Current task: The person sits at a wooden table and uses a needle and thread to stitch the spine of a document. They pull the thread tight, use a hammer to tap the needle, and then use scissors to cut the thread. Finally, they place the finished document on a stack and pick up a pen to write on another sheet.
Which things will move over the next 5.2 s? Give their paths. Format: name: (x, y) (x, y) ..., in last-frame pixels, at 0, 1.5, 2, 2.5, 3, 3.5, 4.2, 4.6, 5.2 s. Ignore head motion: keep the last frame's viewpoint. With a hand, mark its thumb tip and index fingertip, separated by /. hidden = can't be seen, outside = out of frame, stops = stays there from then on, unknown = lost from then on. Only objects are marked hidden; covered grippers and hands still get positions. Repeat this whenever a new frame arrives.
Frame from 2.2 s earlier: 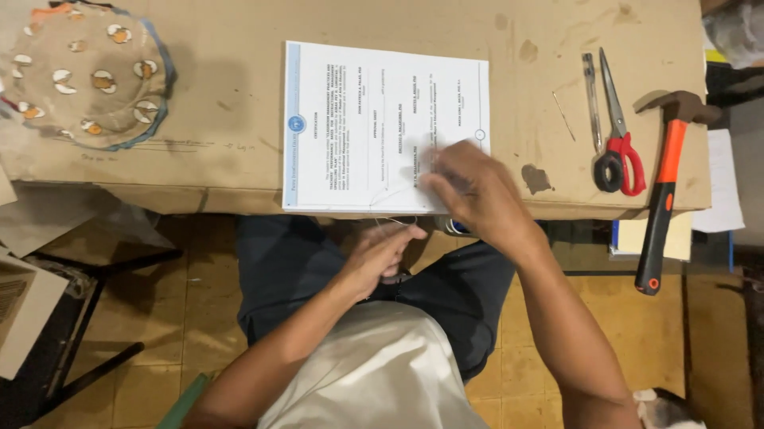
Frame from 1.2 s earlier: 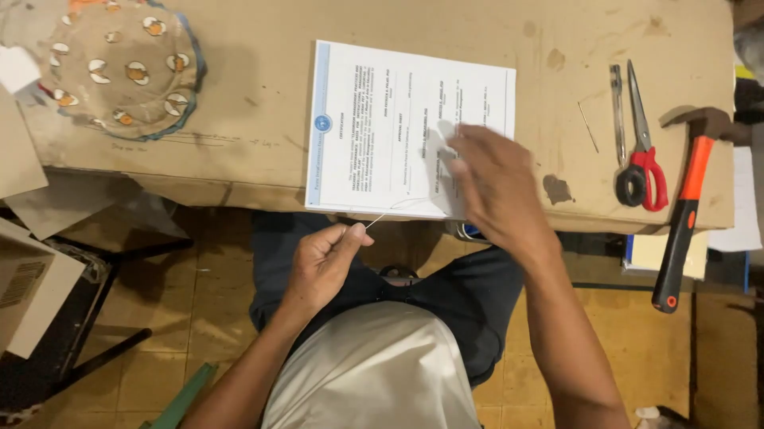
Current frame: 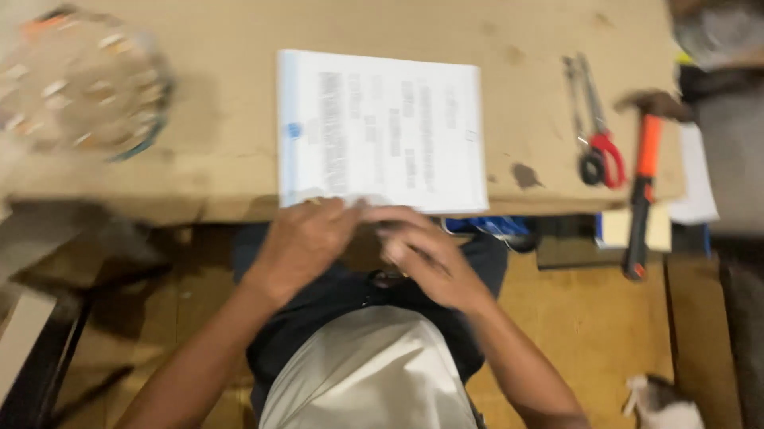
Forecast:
printed document with blue header: (382, 133) (382, 100) (384, 92) (385, 92) (384, 92) (388, 96) (388, 94) (385, 102) (383, 100)
claw hammer with orange and black handle: (643, 179) (552, 233) (544, 223) (493, 216) (447, 221) (415, 221) (361, 217) (574, 193) (653, 169)
left hand: (356, 222)/(353, 220) (419, 130)/(408, 93) (418, 130)/(405, 92) (347, 109)/(345, 85) (342, 106)/(343, 87) (327, 83)/(329, 82) (318, 84)/(324, 78) (296, 71)/(292, 27) (331, 96)/(309, 61)
right hand: (393, 249)/(388, 263) (550, 220)/(542, 188) (531, 219)/(524, 187) (479, 219)/(471, 182) (441, 223)/(432, 211) (407, 222)/(398, 179) (354, 219)/(343, 179) (565, 182)/(578, 159) (487, 133)/(494, 111)

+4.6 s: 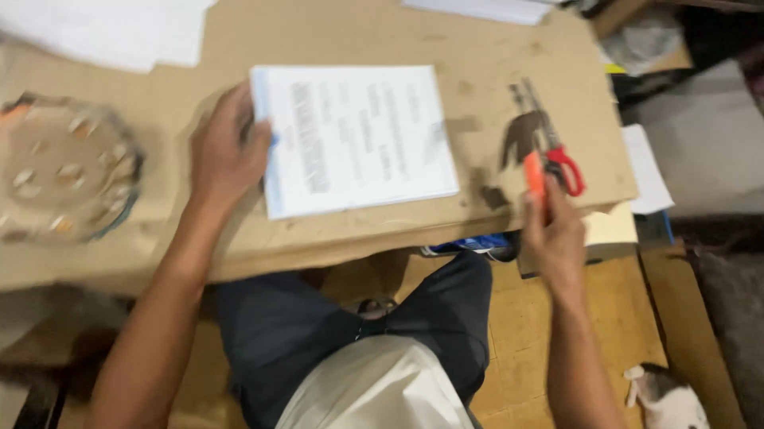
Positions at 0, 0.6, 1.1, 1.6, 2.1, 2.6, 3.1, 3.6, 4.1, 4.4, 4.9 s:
printed document with blue header: (355, 139) (361, 139) (383, 216) (386, 208) (411, 155) (391, 128) (393, 130) (396, 128) (394, 122) (404, 201) (363, 137)
claw hammer with orange and black handle: (540, 205) (604, 171) stops
left hand: (267, 124)/(258, 84) (304, 144)/(278, 112) (319, 315)/(315, 224) (297, 278)/(315, 233) (292, 185)/(286, 153) (283, 126)/(260, 94) (305, 159)/(275, 117) (302, 163)/(289, 134) (250, 167)/(268, 155) (258, 183)/(266, 190) (267, 128)/(254, 124)
right hand: (530, 196)/(538, 174) (453, 159)/(457, 136) (483, 265)/(476, 225) (456, 260)/(446, 213) (499, 157)/(496, 152) (490, 115)/(485, 94) (466, 146)/(467, 131) (460, 165)/(460, 153) (473, 160)/(460, 153) (497, 150)/(470, 167) (447, 109)/(441, 97)

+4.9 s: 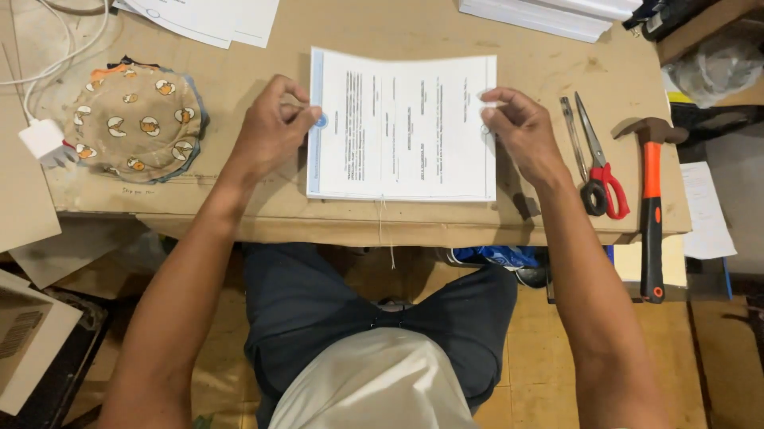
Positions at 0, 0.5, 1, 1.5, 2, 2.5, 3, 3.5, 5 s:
white thread: (387, 229) (387, 229) (387, 229) (387, 229) (385, 230) (383, 231) (378, 222) (372, 212) (384, 222)
left hand: (317, 108)/(306, 103) (416, 71)/(423, 46) (408, 63)/(421, 41) (312, 117)/(295, 93) (310, 130)/(296, 97) (377, 266)/(377, 261) (296, 192)/(337, 211) (357, 235)/(361, 256) (381, 228)/(374, 241)
right hand: (488, 112)/(483, 100) (441, 216)/(444, 204) (449, 204)/(443, 189) (481, 150)/(491, 129) (481, 154)/(495, 133) (386, 222)/(382, 220) (424, 178)/(404, 183) (387, 145)/(389, 163) (405, 245)/(405, 257)

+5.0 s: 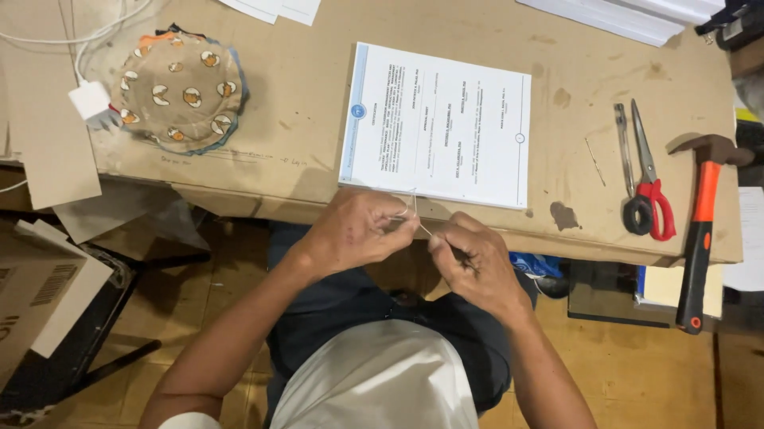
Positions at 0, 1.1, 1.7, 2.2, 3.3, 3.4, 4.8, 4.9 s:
white thread: (417, 214) (413, 189) (406, 184) (406, 192) (391, 201) (389, 201) (414, 178) (419, 174)
left hand: (413, 221)/(404, 233) (398, 142)/(374, 160) (381, 138)/(377, 156) (377, 129)/(364, 155) (356, 211)/(327, 246) (355, 213)/(326, 245) (418, 176)/(404, 197) (416, 178)/(404, 190)
right hand: (434, 241)/(432, 253) (448, 229)/(437, 251) (433, 205)/(435, 228) (435, 211)/(437, 231) (450, 143)/(441, 162) (449, 143)/(442, 162) (431, 181)/(430, 150) (433, 183)/(425, 183)

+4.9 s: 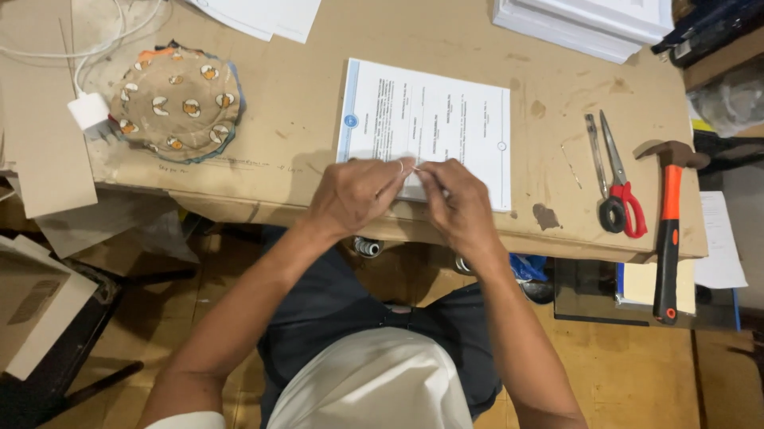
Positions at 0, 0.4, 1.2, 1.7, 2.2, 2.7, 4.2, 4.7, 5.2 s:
scissors with red and black handles: (620, 182) (620, 182) (620, 182) (620, 182) (620, 182) (620, 205) (412, 262) (419, 264) (610, 196)
white thread: (409, 170) (409, 207) (404, 182) (419, 196) (413, 216) (397, 221) (391, 228) (375, 245) (431, 276)
left hand: (407, 173)/(396, 184) (377, 146)/(354, 158) (363, 123)/(362, 144) (364, 151)/(334, 169) (405, 246)/(407, 246) (374, 253)/(381, 255) (366, 255)/(374, 260) (354, 263)/(363, 266) (419, 281)/(417, 238)
right hand: (423, 178)/(415, 178) (435, 249)/(428, 262) (429, 200)/(417, 213) (439, 229)/(429, 237) (425, 268)/(417, 270) (610, 237)/(617, 244) (457, 277)/(424, 292) (451, 292)/(433, 297) (575, 232)/(580, 225)

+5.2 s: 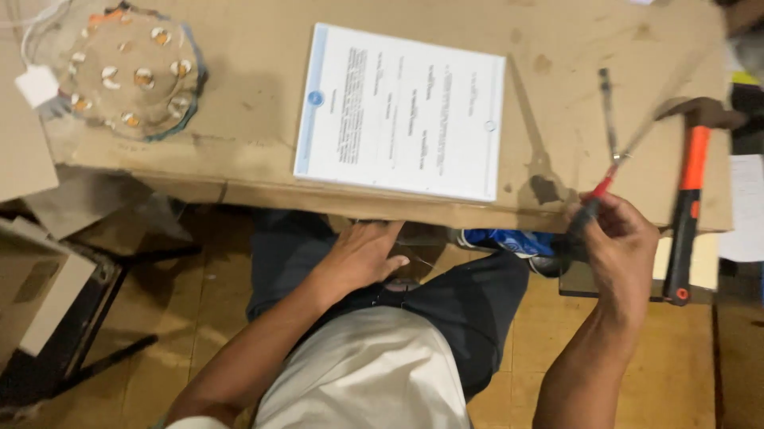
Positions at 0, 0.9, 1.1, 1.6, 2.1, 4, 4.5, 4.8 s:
printed document with blue header: (401, 113) (398, 114) (392, 149) (351, 223) (428, 243) outside stops
scissors with red and black handles: (615, 167) (570, 124) stops
white thread: (415, 256) (299, 267) (299, 267) hidden hidden hidden hidden hidden
left hand: (405, 261)/(405, 216) (304, 166)/(274, 122) (304, 189)/(275, 150) (326, 260)/(306, 219) (355, 237)/(380, 192) unknown
right hand: (574, 208)/(580, 201) (486, 176)/(499, 156) (477, 213)/(488, 204) (442, 286)/(414, 270) (514, 253)/(498, 218) unknown

